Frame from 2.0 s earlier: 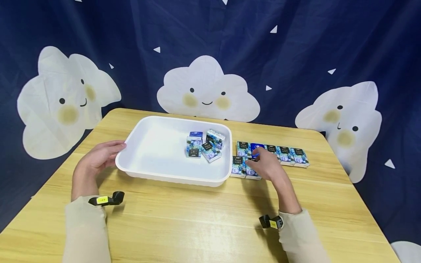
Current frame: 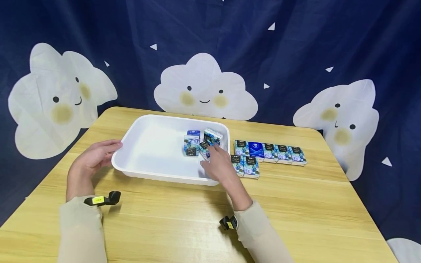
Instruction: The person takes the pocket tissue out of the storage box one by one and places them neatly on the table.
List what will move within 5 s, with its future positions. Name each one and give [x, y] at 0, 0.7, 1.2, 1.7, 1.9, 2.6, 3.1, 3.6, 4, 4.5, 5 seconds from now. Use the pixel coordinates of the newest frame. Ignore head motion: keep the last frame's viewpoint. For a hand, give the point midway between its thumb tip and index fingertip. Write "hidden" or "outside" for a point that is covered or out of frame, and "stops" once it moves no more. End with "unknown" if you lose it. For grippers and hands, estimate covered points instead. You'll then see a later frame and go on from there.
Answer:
right hand: [204, 154] [203, 160] [203, 160] [204, 157] [204, 156] [204, 151] [204, 150] [205, 150] [204, 147] [203, 148] [206, 143]

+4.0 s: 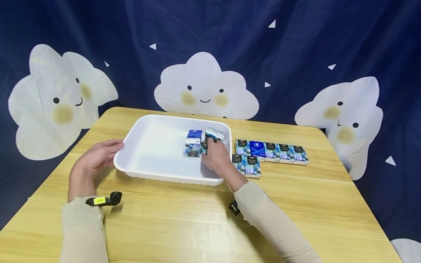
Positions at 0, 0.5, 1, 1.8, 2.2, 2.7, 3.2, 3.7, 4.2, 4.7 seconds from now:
floral pocket tissue pack: [206, 149] [205, 149] [206, 149] [229, 142] [245, 148] [258, 156] [265, 164] [265, 167] stops
right hand: [205, 147] [204, 148] [206, 143] [226, 138] [243, 142] [255, 151] [262, 159] [263, 162] [266, 164] [267, 165]

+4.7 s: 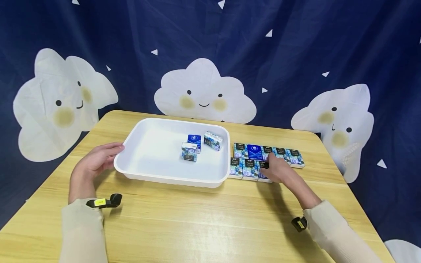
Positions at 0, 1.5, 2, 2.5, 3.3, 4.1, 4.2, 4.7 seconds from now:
right hand: [264, 167] [231, 142] [208, 139] [192, 139] [178, 145] [181, 151] stops

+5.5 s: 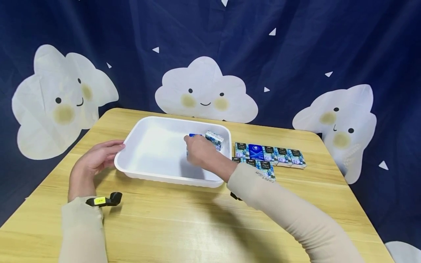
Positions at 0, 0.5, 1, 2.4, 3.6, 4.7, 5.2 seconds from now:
floral pocket tissue pack: hidden hidden [218, 129] [277, 148] [286, 176] [285, 185] [285, 179]
right hand: [188, 150] [199, 138] [218, 129] [279, 147] [289, 178] [284, 184] [282, 179]

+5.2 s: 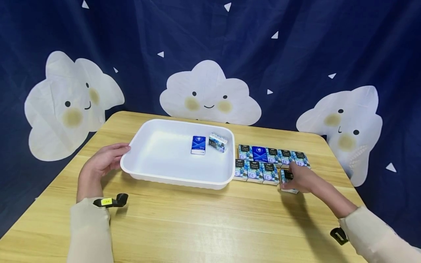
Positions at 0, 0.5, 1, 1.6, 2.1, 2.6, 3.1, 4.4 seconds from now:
right hand: [285, 180] [285, 180] [285, 177] [285, 176] [283, 170] [259, 145] [236, 134] [212, 143]

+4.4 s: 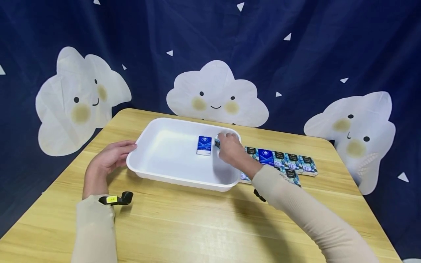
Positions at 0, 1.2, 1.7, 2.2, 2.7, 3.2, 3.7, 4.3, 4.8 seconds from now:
floral pocket tissue pack: [220, 143] [217, 152] [216, 156] [217, 159] [217, 161] [218, 161] [218, 159] [222, 150] [227, 143]
right hand: [219, 144] [215, 151] [215, 155] [214, 159] [214, 160] [215, 161] [215, 157] [218, 148] [225, 142]

